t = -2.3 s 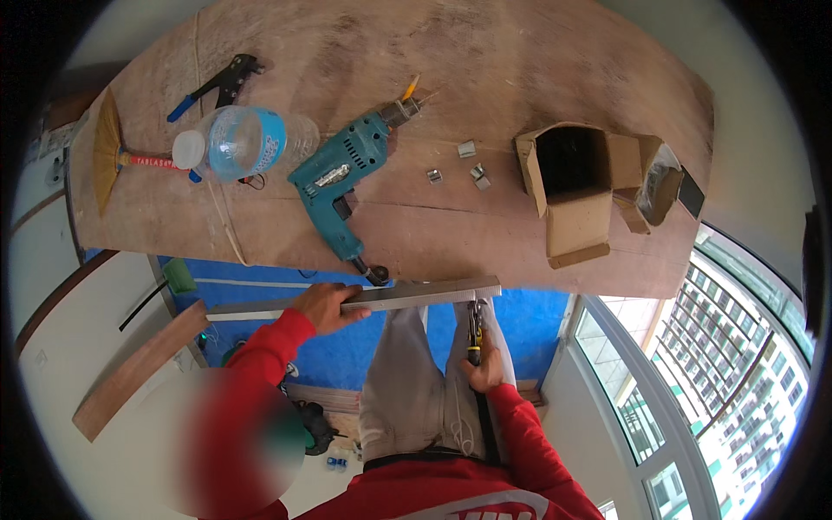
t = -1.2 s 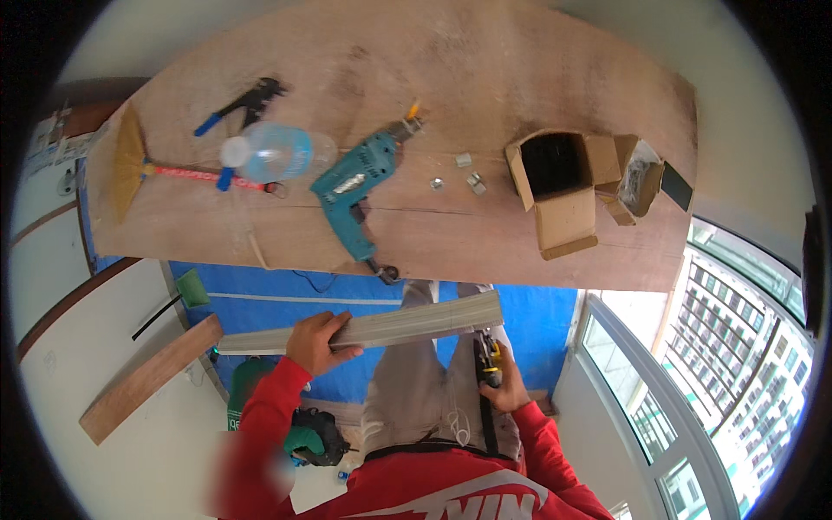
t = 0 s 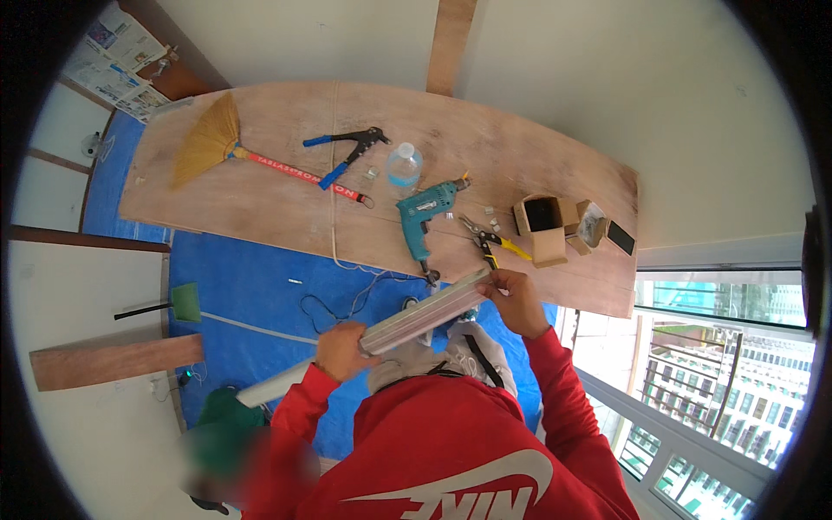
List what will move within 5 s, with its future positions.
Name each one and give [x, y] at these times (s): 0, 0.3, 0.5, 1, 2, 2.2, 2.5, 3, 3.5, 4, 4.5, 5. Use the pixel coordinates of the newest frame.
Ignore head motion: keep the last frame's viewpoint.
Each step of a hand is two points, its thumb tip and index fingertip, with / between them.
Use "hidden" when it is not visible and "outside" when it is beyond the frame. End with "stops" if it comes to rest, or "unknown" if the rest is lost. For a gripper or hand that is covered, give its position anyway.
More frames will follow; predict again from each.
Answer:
long silver metal channel: [374, 339] [401, 332] [404, 335] [410, 341] [408, 327] [410, 336] [422, 325] [424, 322] [425, 325] [389, 325] [385, 354] [404, 368]
left hand: [379, 355]/[367, 332] [396, 351]/[386, 345] [401, 352]/[389, 347] [409, 359]/[402, 350] [421, 334]/[401, 332] [422, 348]/[406, 342] [434, 334]/[410, 334] [437, 336]/[412, 329] [442, 339]/[418, 328] [412, 341]/[385, 325] [396, 376]/[376, 350] [419, 385]/[399, 360]
right hand: [479, 287]/[483, 284] [477, 276]/[487, 274] [472, 272]/[481, 273] [480, 275]/[487, 281] [497, 266]/[496, 265] [509, 265]/[506, 265] [501, 263]/[505, 263] [503, 256]/[506, 256] [520, 252]/[521, 252] [571, 236]/[534, 247] [516, 411]/[459, 378] [501, 354]/[496, 336]

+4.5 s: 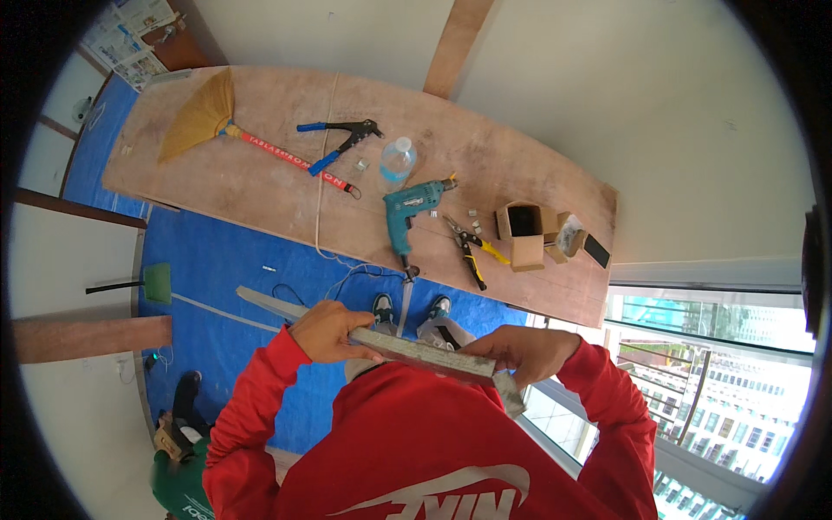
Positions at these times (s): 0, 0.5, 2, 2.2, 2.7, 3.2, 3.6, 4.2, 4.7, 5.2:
long silver metal channel: [370, 341] [385, 357] [442, 363] [443, 366] [437, 363] [434, 332] [411, 290] [428, 342] [420, 336] [434, 325]
left hand: [378, 364]/[358, 337] [399, 375]/[379, 350] [459, 382]/[439, 354] [457, 391]/[440, 355] [451, 384]/[434, 351] [449, 349]/[429, 328] [409, 307]/[406, 269] [434, 359]/[424, 324] [457, 337]/[410, 337] [466, 342]/[420, 326]
right hand: [500, 400]/[444, 366] [481, 348]/[477, 330] [537, 308]/[565, 282] [528, 318]/[511, 287] [521, 303]/[481, 299] [500, 304]/[508, 298] [485, 314]/[519, 273] [516, 335]/[479, 325] [500, 317]/[506, 303] [512, 316]/[513, 317]

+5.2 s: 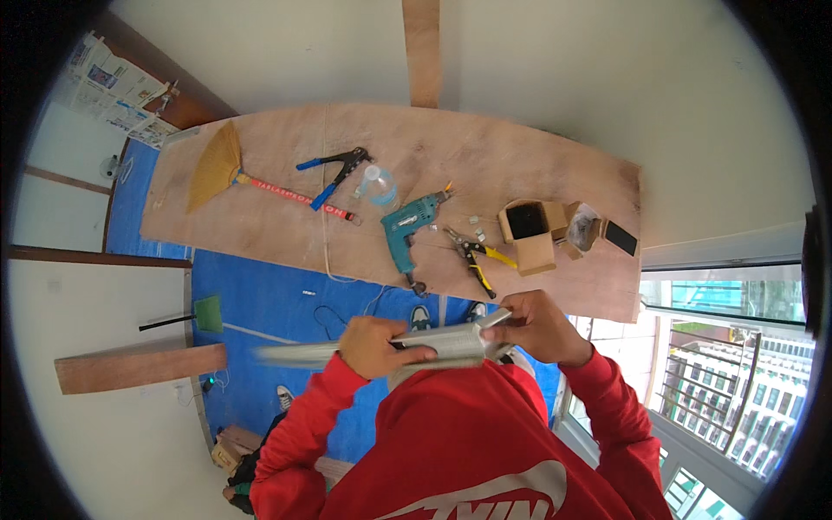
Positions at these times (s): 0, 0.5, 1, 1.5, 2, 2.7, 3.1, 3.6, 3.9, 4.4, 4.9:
long silver metal channel: [400, 347] [364, 341] [349, 332] [358, 333] [387, 347] [317, 352] [339, 367] [329, 360] [340, 347] [317, 353] [366, 324]
yellow and black tin snips: [469, 248] [469, 248] [469, 248] [469, 248] [469, 248] [469, 248] [469, 248] [475, 251] [473, 251] [468, 280] [463, 331]
short metal channel offcut: hidden hidden hidden hidden hidden [530, 291] [474, 229] stops
left hand: [435, 362]/[393, 347] [430, 348]/[382, 336] [427, 337]/[378, 319] [438, 354]/[393, 330] [439, 359]/[401, 336] [397, 344]/[359, 333] [398, 328]/[365, 343] [380, 316]/[359, 330] [353, 301]/[353, 317] [265, 324]/[340, 329] [358, 305]/[390, 295]
right hand: [478, 335]/[489, 334] [493, 327]/[504, 326] [486, 319]/[501, 313] [498, 339]/[487, 331] [466, 344]/[465, 332] [532, 285]/[546, 289] [472, 244]/[474, 249] [478, 286]/[502, 245] [488, 283]/[504, 239] [471, 294]/[468, 294] [455, 372]/[453, 340]

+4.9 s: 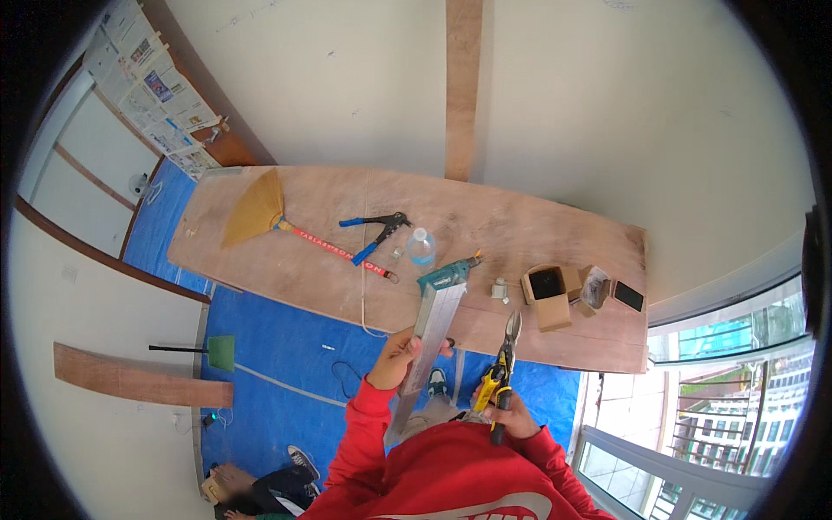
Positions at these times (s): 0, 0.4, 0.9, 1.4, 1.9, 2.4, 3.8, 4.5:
long silver metal channel: [421, 357] [441, 348] [443, 375] [434, 384] [424, 391] [433, 390] stops
yellow and black tin snips: [501, 368] [528, 380] [529, 391] [523, 392] [522, 380] [509, 382] stops
left hand: [419, 338]/[441, 335] [446, 314]/[462, 344] [464, 327]/[472, 362] [483, 371]/[464, 358] [465, 383]/[468, 364] [469, 382]/[469, 372] stops
right hand: [486, 411]/[484, 384] [513, 422]/[516, 373] [530, 425]/[529, 368] [526, 434]/[527, 383] [524, 426]/[523, 390] [515, 421]/[516, 394] stops

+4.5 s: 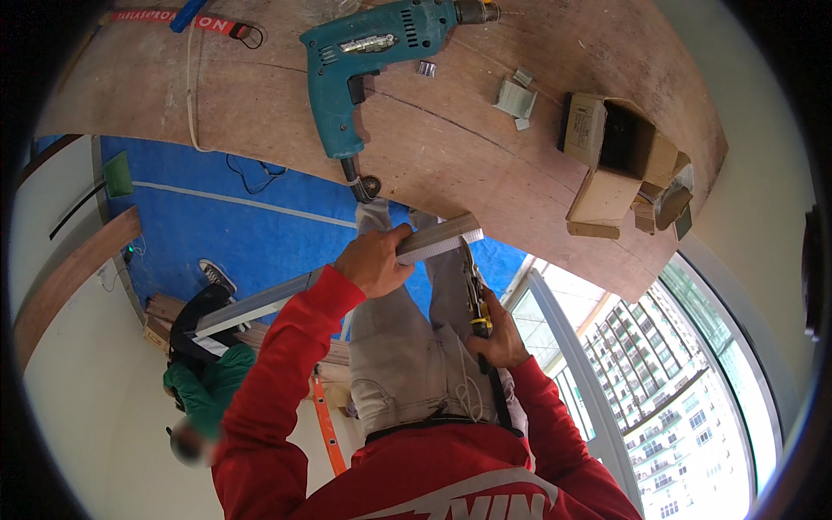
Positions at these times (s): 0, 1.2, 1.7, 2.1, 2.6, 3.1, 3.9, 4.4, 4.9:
long silver metal channel: [342, 274] [334, 272] [331, 274] [334, 273] [329, 274] [331, 271] [307, 284] [83, 432] hidden
yellow and black tin snips: [476, 299] [474, 308] [475, 308] [469, 302] [473, 296] [474, 296] [484, 340] [542, 448] [514, 504]
left hand: [408, 262]/[406, 240] [406, 262]/[405, 239] [407, 265]/[405, 245] [404, 267]/[400, 249] [408, 256]/[407, 240] [409, 257]/[408, 239] [391, 283]/[383, 258] [212, 476]/[203, 472] outside
right hand: [467, 340]/[481, 287] [467, 349]/[483, 294] [467, 349]/[475, 302] [464, 341]/[477, 291] [458, 329]/[467, 299] [468, 325]/[480, 306] [484, 380]/[489, 335] [552, 485]/[537, 444] outside/[512, 488]

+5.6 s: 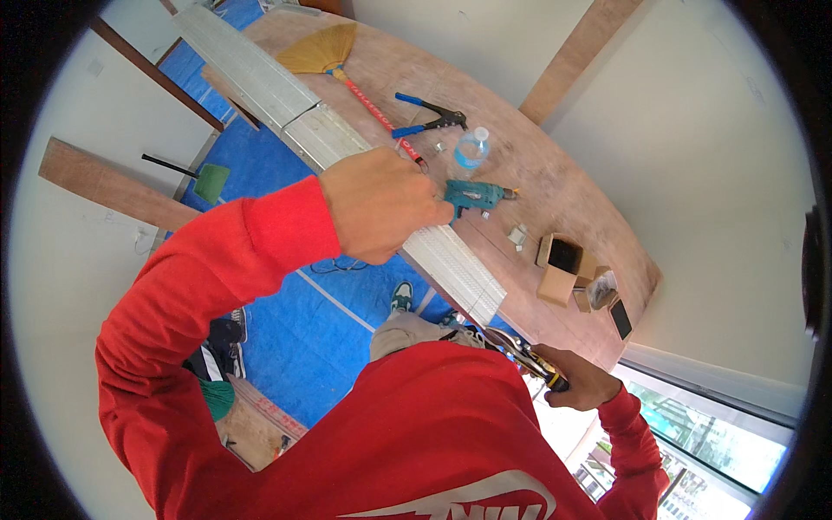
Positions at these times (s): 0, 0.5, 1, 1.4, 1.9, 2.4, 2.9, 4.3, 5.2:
long silver metal channel: [338, 148] [353, 147] [365, 136] [372, 154] [372, 158] [361, 168] [370, 150] [384, 153] [410, 179]
yellow and black tin snips: [526, 359] [535, 365] [531, 372] [519, 387] [524, 391] [515, 388] [516, 384] [511, 394] [518, 335]
left hand: [384, 232]/[415, 215] [399, 243]/[433, 231] [403, 245]/[435, 230] [410, 264]/[445, 247] [412, 274]/[449, 252] [398, 278]/[426, 259] [406, 262]/[446, 243] [424, 275]/[458, 256] [446, 251]/[466, 244]
right hand: [547, 398]/[525, 350] [555, 404]/[530, 354] [543, 413]/[525, 372] [531, 424]/[521, 402] [547, 430]/[514, 390] [540, 428]/[517, 387] [541, 423]/[512, 390] [529, 437]/[509, 406] [533, 364]/[530, 332]

